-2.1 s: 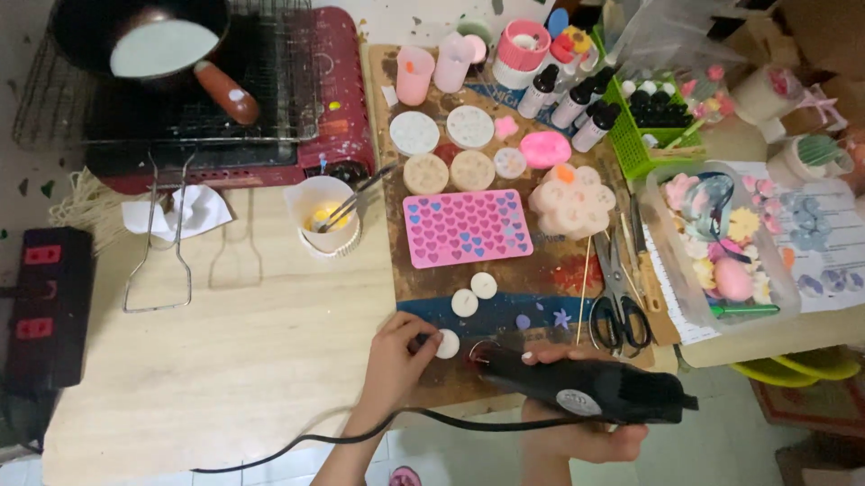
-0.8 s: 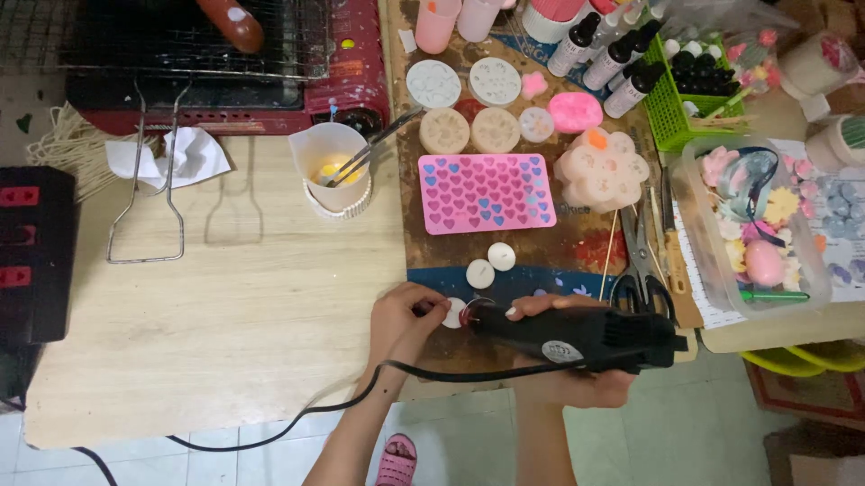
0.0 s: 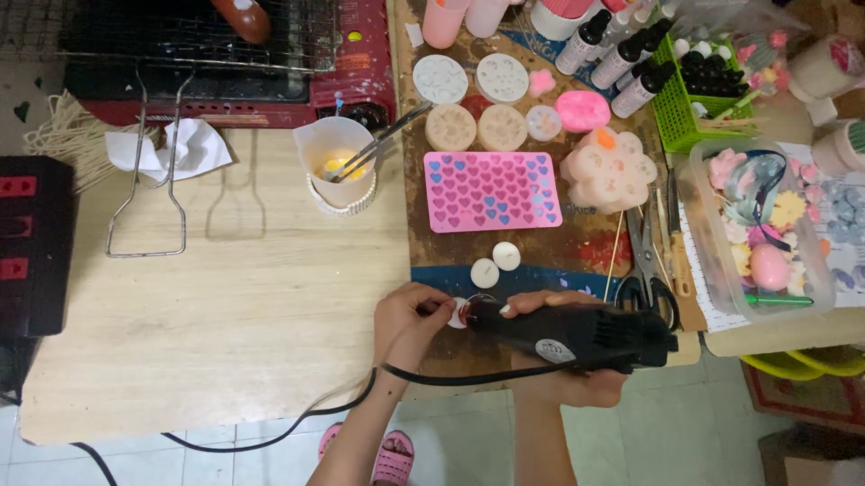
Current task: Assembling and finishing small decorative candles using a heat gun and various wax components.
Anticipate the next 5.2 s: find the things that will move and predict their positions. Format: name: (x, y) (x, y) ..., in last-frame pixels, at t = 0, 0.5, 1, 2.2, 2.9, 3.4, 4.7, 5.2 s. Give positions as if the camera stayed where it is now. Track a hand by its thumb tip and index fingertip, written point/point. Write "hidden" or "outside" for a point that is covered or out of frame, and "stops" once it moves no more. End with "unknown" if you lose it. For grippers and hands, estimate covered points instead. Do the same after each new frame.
black heat gun with red nozzle: (568, 335) (560, 329) (558, 329) (560, 329) (558, 330) (562, 333) (571, 339) (604, 398)
left hand: (451, 304)/(447, 303) (452, 303)/(446, 301) (451, 303)/(446, 300) (452, 298)/(441, 297) (443, 291)/(438, 295) (456, 299)/(459, 280) (512, 343)/(564, 295) (577, 446)/(615, 348)
right hand: (629, 390)/(563, 303) (621, 377)/(549, 303) (618, 374)/(547, 302) (624, 379)/(551, 301) (621, 382)/(547, 302) (624, 391)/(554, 305) (606, 376)/(579, 318) (533, 462)/(529, 416)

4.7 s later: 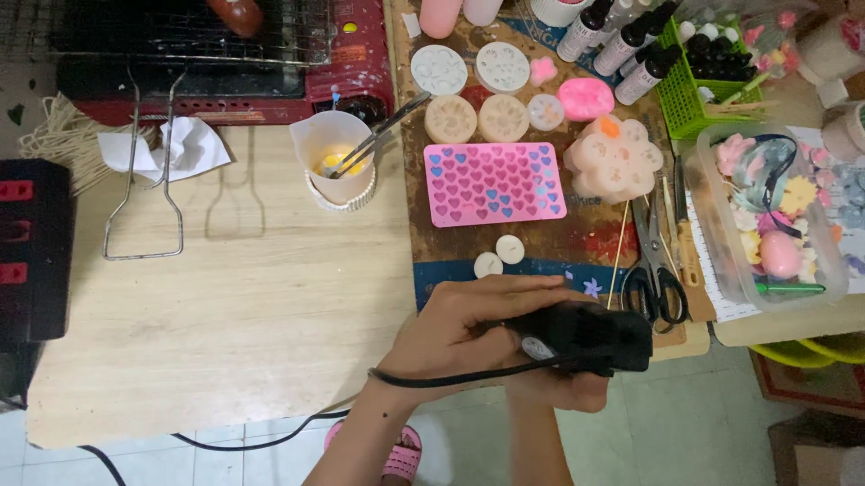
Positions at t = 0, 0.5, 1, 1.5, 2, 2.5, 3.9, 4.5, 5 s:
black heat gun with red nozzle: (570, 335) (605, 395) (329, 406) (223, 294) (202, 307) stops
white tealight candle: (457, 309) (457, 309) (457, 309) (457, 309) (457, 309) (453, 320) (585, 383) stops
small round purple wax piece: hidden hidden (538, 293) (535, 294) (483, 305) (477, 316) (558, 343) (562, 348) (566, 364)
left hand: (510, 340)/(563, 291) (577, 444)/(615, 344) (357, 449)/(360, 406) (233, 359)/(282, 313) (301, 445)/(273, 421) (464, 343)/(433, 310) (566, 430)/(552, 363) (560, 430)/(557, 366) (558, 430)/(554, 364)
right hand: (608, 369)/(580, 311) (535, 456)/(531, 411) unknown

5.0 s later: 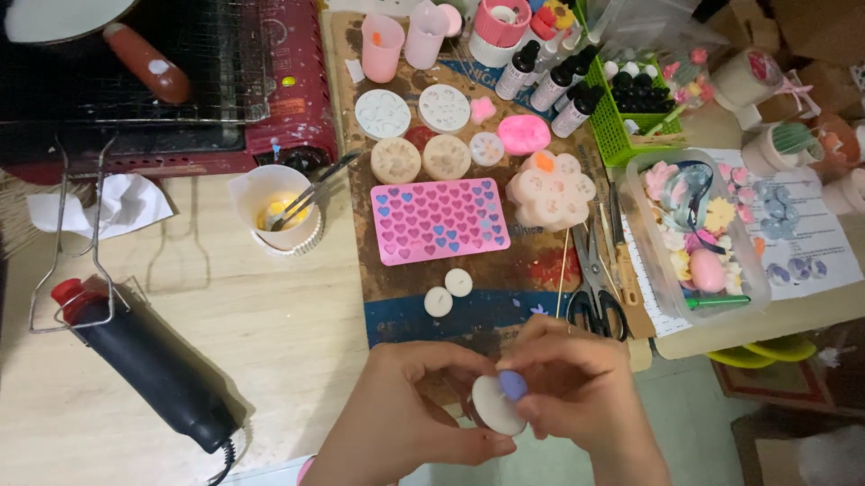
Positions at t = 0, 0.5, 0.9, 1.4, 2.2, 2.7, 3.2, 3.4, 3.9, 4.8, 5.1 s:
white tealight candle: (496, 405) (498, 418) (496, 422) (492, 427) (490, 444) (488, 451) (484, 434) (486, 430) (481, 409) (457, 384) (458, 380)
small round purple wax piece: (512, 385) (513, 401) (507, 404) (501, 413) (499, 434) (497, 445) (488, 429) (491, 423) (484, 405) (461, 383) (460, 381)
left hand: (503, 449)/(500, 386) (504, 466)/(506, 396) (500, 470)/(503, 398) (494, 474)/(499, 400) (487, 480)/(503, 406) (493, 481)/(502, 412) (485, 472)/(491, 398) (491, 468)/(492, 393) (484, 444)/(480, 371) (445, 383)/(445, 355) (458, 392)/(450, 360)
right hand: (516, 408)/(509, 366) (517, 424)/(506, 378) (513, 429)/(501, 382) (512, 435)/(493, 389) (507, 462)/(497, 412) (500, 470)/(490, 425) (505, 463)/(494, 417) (496, 451)/(496, 425) (540, 390)/(545, 378) (478, 399)/(482, 379) (475, 400)/(479, 382)

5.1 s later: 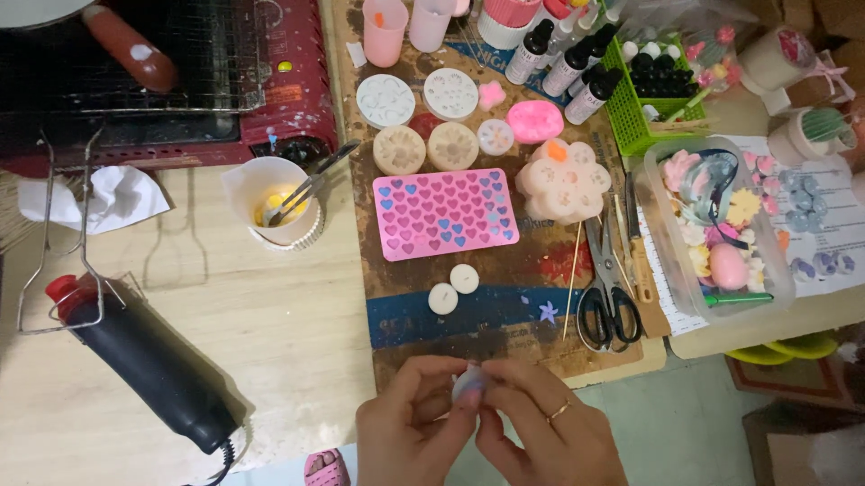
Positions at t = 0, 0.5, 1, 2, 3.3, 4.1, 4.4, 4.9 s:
white tealight candle: (469, 387) (471, 389) (471, 390) (453, 389) (452, 401) stops
small round purple wax piece: (472, 390) (475, 392) (475, 393) (460, 389) (457, 403) stops
left hand: (469, 398)/(460, 363) (474, 397)/(463, 363) (473, 401)/(460, 366) (459, 396)/(444, 370) (452, 403)/(438, 378) (449, 417)/(432, 392) (452, 421)/(433, 395) (452, 421)/(436, 400)
right hand: (487, 409)/(491, 391) (485, 415)/(491, 399) (486, 418)/(494, 403) (464, 414)/(478, 399) (481, 416)/(481, 393) (464, 433)/(475, 416) stops

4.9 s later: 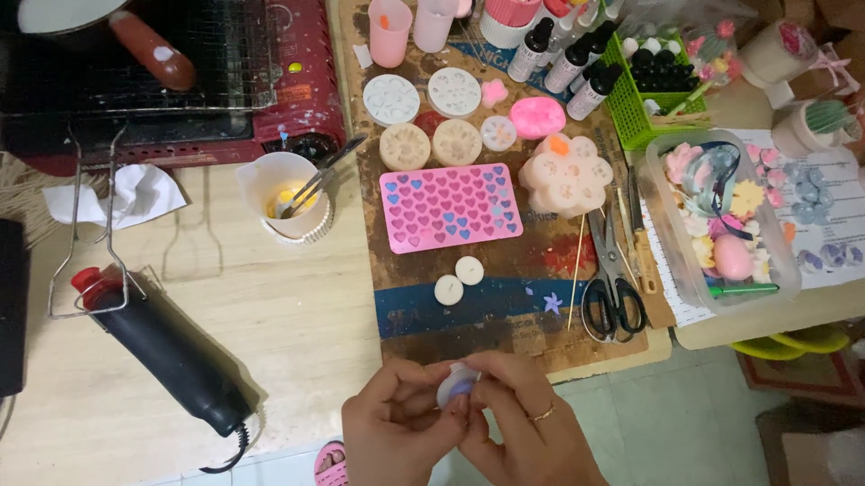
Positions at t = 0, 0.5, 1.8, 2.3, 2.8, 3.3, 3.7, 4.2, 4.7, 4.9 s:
white tealight candle: (457, 386) (460, 389) (462, 404) (456, 390) (461, 394) (463, 398) (460, 414) (475, 439) hidden hidden
small round purple wax piece: (462, 387) (464, 391) (466, 404) (459, 389) (466, 394) (469, 401) (465, 415) (516, 423) hidden hidden
left hand: (459, 400)/(443, 381) (460, 403)/(445, 383) (459, 411)/(443, 391) (425, 380)/(438, 368) (461, 411)/(442, 385) (459, 413)/(443, 395) (457, 424)/(442, 397) (471, 433)/(451, 420) unknown
right hand: (466, 415)/(476, 393) (470, 419)/(478, 405) (482, 409)/(477, 380) (484, 411)/(490, 381) (477, 412)/(487, 403) (476, 418)/(484, 413) (478, 431)/(492, 420) (506, 435)/(500, 419) unknown

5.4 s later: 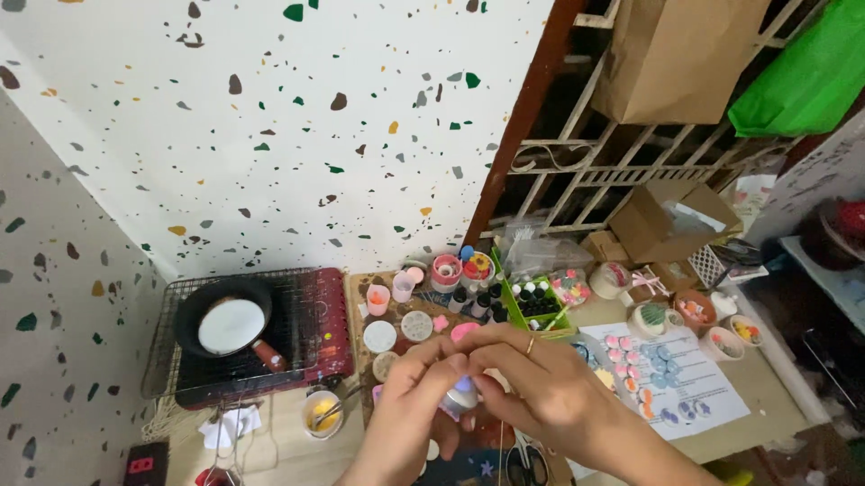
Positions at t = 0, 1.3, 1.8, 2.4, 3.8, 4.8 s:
white tealight candle: (461, 394) (489, 394) (493, 390) (497, 401) (491, 391) (490, 389)
small round purple wax piece: (465, 386) (493, 385) (498, 386) (503, 398) (495, 386) (492, 384)
left hand: (459, 356)/(475, 361) (490, 359)/(497, 375) (461, 342)/(495, 365) (471, 344)/(503, 376) (466, 340)/(498, 369) (469, 343)/(490, 360)
right hand: (481, 382)/(473, 357) (521, 371)/(524, 350) (525, 393)/(534, 367) (522, 400)/(541, 359) (512, 431)/(508, 376) (508, 449)/(513, 386)

